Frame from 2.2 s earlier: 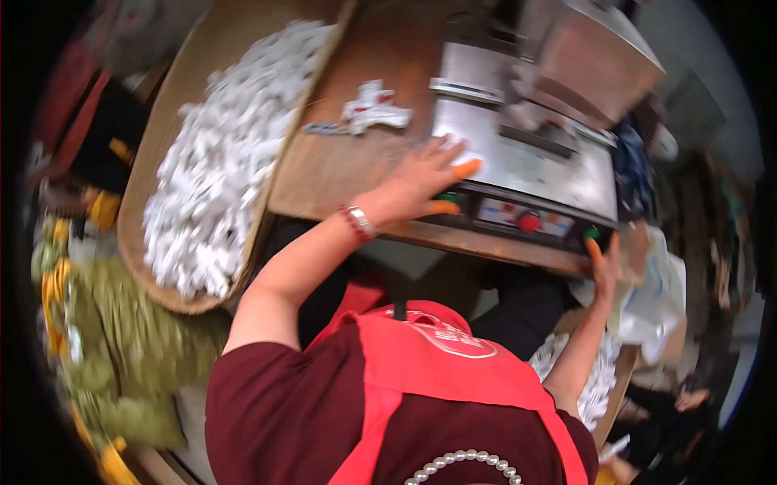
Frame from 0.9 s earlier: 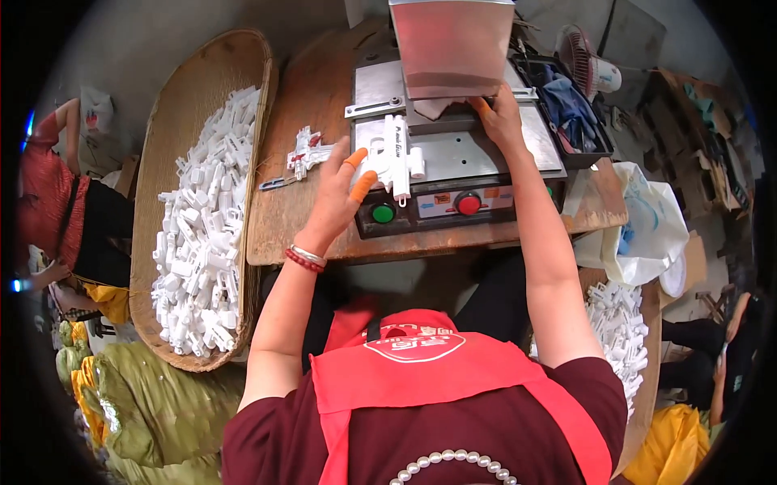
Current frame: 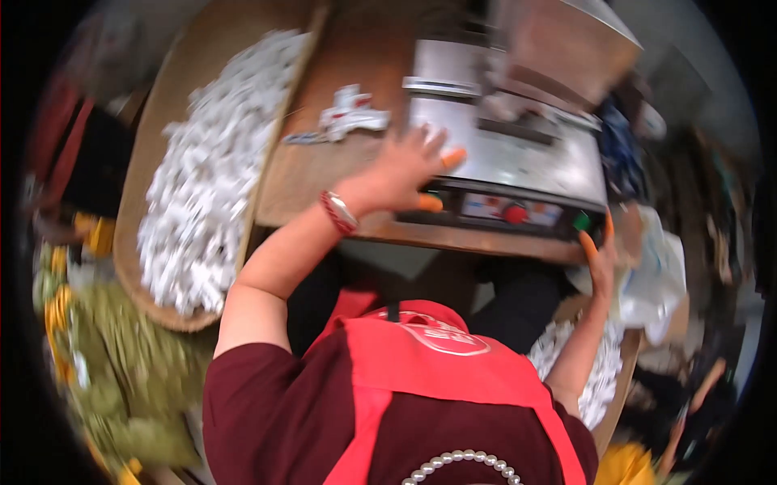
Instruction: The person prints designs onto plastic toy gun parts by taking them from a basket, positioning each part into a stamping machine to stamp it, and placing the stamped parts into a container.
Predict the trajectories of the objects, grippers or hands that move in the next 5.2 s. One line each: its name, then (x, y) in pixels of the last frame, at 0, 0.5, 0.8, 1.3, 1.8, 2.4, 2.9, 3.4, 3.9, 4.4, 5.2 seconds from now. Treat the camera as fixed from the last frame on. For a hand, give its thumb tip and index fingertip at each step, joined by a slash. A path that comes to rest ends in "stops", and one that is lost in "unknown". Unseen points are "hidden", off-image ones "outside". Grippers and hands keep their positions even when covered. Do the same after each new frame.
white plastic toy gun part: (510, 107) (511, 108) (512, 109) (514, 110) (669, 326) hidden hidden hidden hidden hidden hidden
white plastic toy gun part: hidden (199, 158) (277, 123) (446, 131) (520, 101) hidden hidden (502, 105) (633, 379) hidden hidden
white plastic toy gun part: hidden hidden hidden hidden hidden hidden (247, 93) (453, 131) (520, 103) hidden hidden
left hand: (450, 185)/(468, 135) (230, 162)/(211, 154) (270, 101)/(259, 71) (429, 164)/(427, 113) (510, 107)/(507, 91) (279, 135)/(279, 115) (248, 112)/(245, 103) (426, 161)/(430, 110) (505, 115)/(502, 95) (409, 171)/(412, 131) (396, 99)/(384, 97)
right hand: (585, 230)/(607, 209) (605, 234)/(618, 219) (597, 215)/(607, 196) (541, 111)/(545, 103) (661, 316)/(679, 304) (608, 232)/(622, 216) (599, 215)/(612, 195) (539, 108)/(544, 100) (660, 300)/(676, 289) (591, 217)/(611, 198) (556, 131)/(557, 114)

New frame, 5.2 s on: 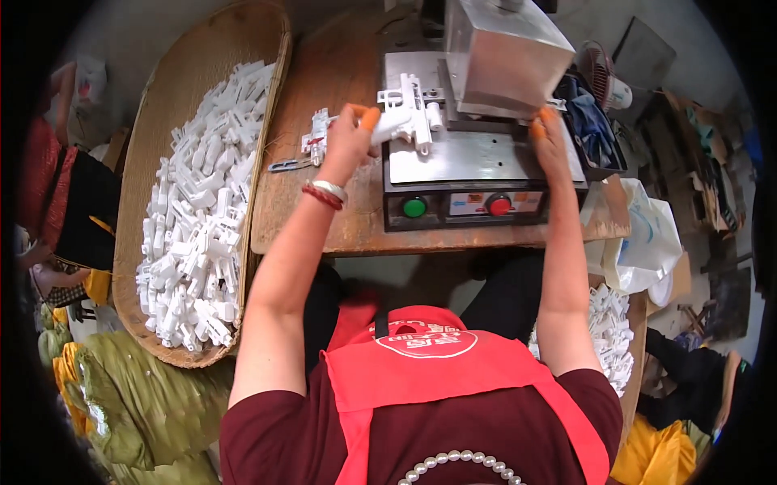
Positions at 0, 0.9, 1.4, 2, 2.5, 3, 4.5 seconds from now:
white plastic toy gun part: (408, 115) (490, 106) (486, 109) (481, 113) (568, 99) (576, 86) hidden
white plastic toy gun part: hidden hidden (210, 185) (415, 129) (475, 112) (500, 110) hidden
left hand: (378, 113)/(366, 113) (445, 195)/(451, 141) (215, 193)/(214, 188) (396, 169)/(392, 139) (456, 126)/(460, 99) (479, 119)/(481, 102) (365, 157)/(359, 140)
right hand: (533, 124)/(532, 107) (578, 208)/(597, 190) (591, 213)/(602, 198) (521, 113)/(519, 104) (576, 112)/(590, 95) (582, 98)/(583, 85) (568, 153)/(572, 132)

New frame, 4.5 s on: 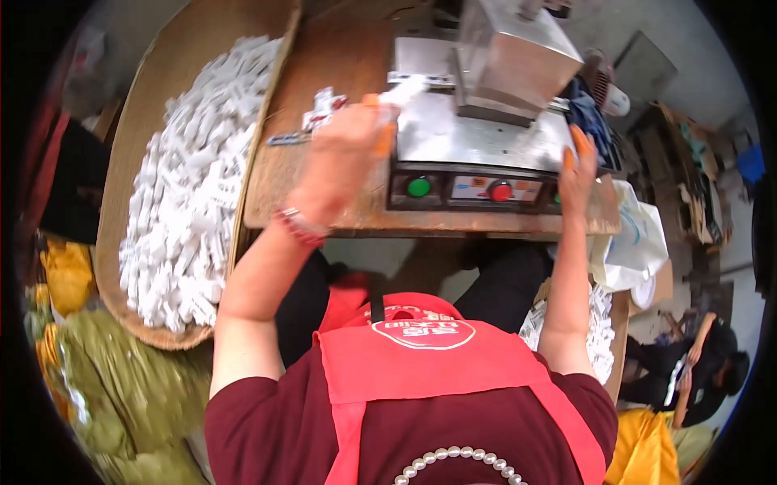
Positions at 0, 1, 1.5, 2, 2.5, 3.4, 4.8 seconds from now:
white plastic toy gun part: (401, 95) (500, 94) (490, 90) (491, 97) (492, 103) hidden hidden
white plastic toy gun part: hidden hidden hidden (193, 195) (434, 117) (491, 94) (507, 97)
left hand: (375, 132)/(370, 114) (488, 103)/(489, 89) (428, 188)/(435, 144) (209, 201)/(200, 196) (418, 151)/(420, 123) (433, 186)/(440, 141) (428, 132)/(426, 91)
right hand: (568, 149)/(573, 129) (648, 212)/(660, 199) (569, 195)/(592, 175) (577, 191)/(594, 179) (526, 107)/(523, 96) (568, 192)/(587, 175) (532, 98)/(536, 91)

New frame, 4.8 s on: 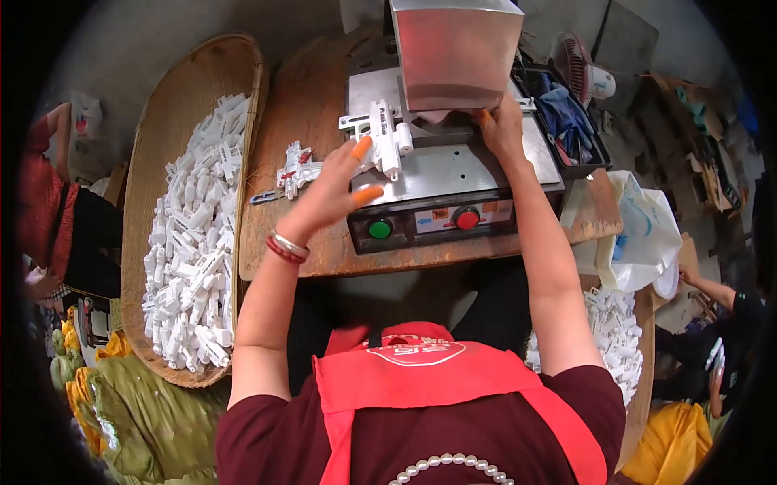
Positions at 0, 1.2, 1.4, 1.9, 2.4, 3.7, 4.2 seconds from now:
white plastic toy gun part: (381, 138) hidden hidden (428, 123) (631, 217) hidden hidden
white plastic toy gun part: hidden (234, 205) (249, 193) (356, 138) (414, 123) hidden (433, 119)
white plastic toy gun part: hidden hidden hidden hidden hidden (223, 186) (380, 161)
left hand: (372, 172)/(362, 131) (240, 207)/(235, 191) (248, 205)/(244, 181) (310, 136)/(316, 143) (405, 138)/(400, 115) (242, 194)/(244, 186) (361, 193)/(352, 169)
right hand: (481, 105)/(484, 96) (563, 199)/(578, 183) (567, 201)/(579, 185) (483, 122)/(479, 106) (631, 200)/(647, 179) (577, 198)/(585, 183) (504, 127)/(507, 109)

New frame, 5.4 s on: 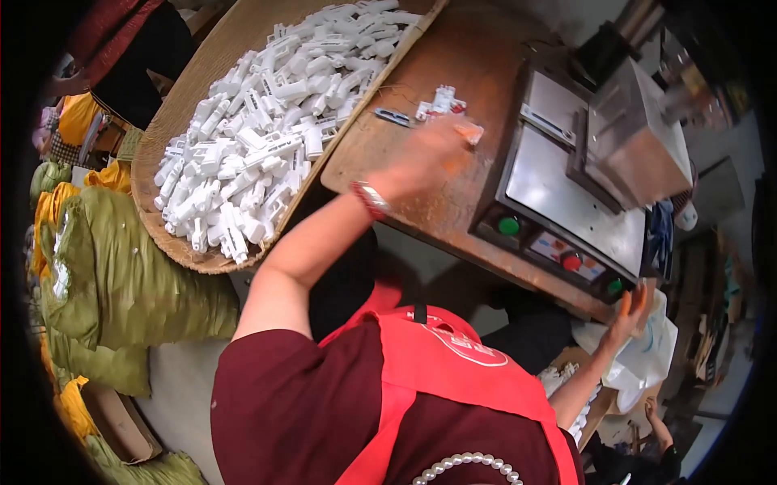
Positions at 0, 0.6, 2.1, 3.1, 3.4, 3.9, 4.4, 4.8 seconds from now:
white plastic toy gun part: hidden (335, 73) (604, 170) (601, 172) (600, 172) (641, 432) hidden hidden
white plastic toy gun part: hidden hidden hidden (459, 105) (564, 166) (603, 167) (607, 173) (612, 173)
left hand: (457, 164)/(470, 135) (320, 96)/(321, 80) (521, 220)/(548, 176) (436, 86)/(445, 67) (536, 168)/(539, 125) (582, 162)/(587, 152) (586, 168)/(591, 156) (588, 164)/(594, 155)
right hand: (628, 294)/(642, 286) (632, 282)/(643, 271) (609, 287)/(630, 279) (632, 246)/(643, 231) (612, 179)/(618, 172) (653, 431)/(668, 434) (618, 287)/(633, 279) (610, 281)/(631, 272)

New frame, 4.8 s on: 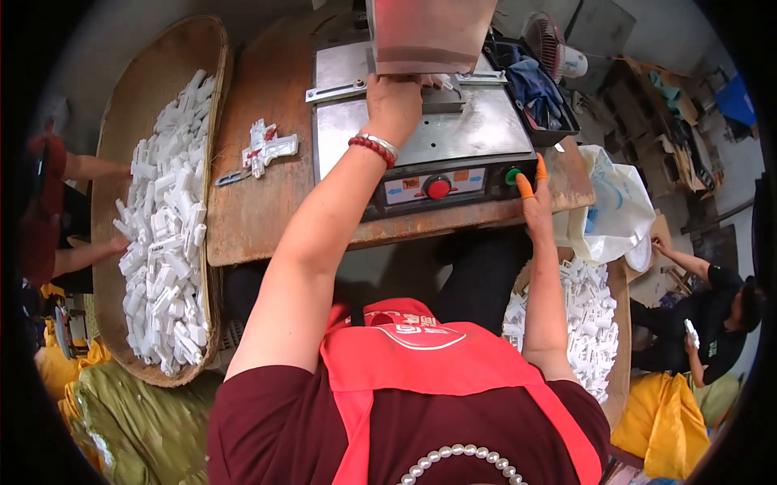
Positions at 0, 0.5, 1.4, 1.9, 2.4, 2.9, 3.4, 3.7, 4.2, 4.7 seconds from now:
white plastic toy gun part: (435, 81) (390, 90) (390, 90) (411, 85) (603, 286) hidden hidden hidden hidden hidden
white plastic toy gun part: hidden hidden (346, 105) (358, 132) (367, 138) (348, 135) (427, 78) (428, 82) (393, 88) hidden
left hand: (411, 91)/(412, 79) (344, 188)/(332, 151) (337, 142)/(335, 119) (333, 110)/(369, 93) (335, 151)/(331, 119) (342, 169)/(327, 134) (418, 77)/(425, 80) (409, 115)/(402, 87) (362, 197)/(367, 154) (172, 223)/(165, 203)
right hand: (518, 175)/(536, 152) (526, 169)/(542, 152) (498, 114)/(497, 94) (456, 80)/(458, 71) (597, 227)/(612, 212) (524, 148)/(543, 134) (526, 150)/(542, 138) (529, 162)/(542, 147) (528, 177)/(546, 153) (532, 171)/(555, 147)

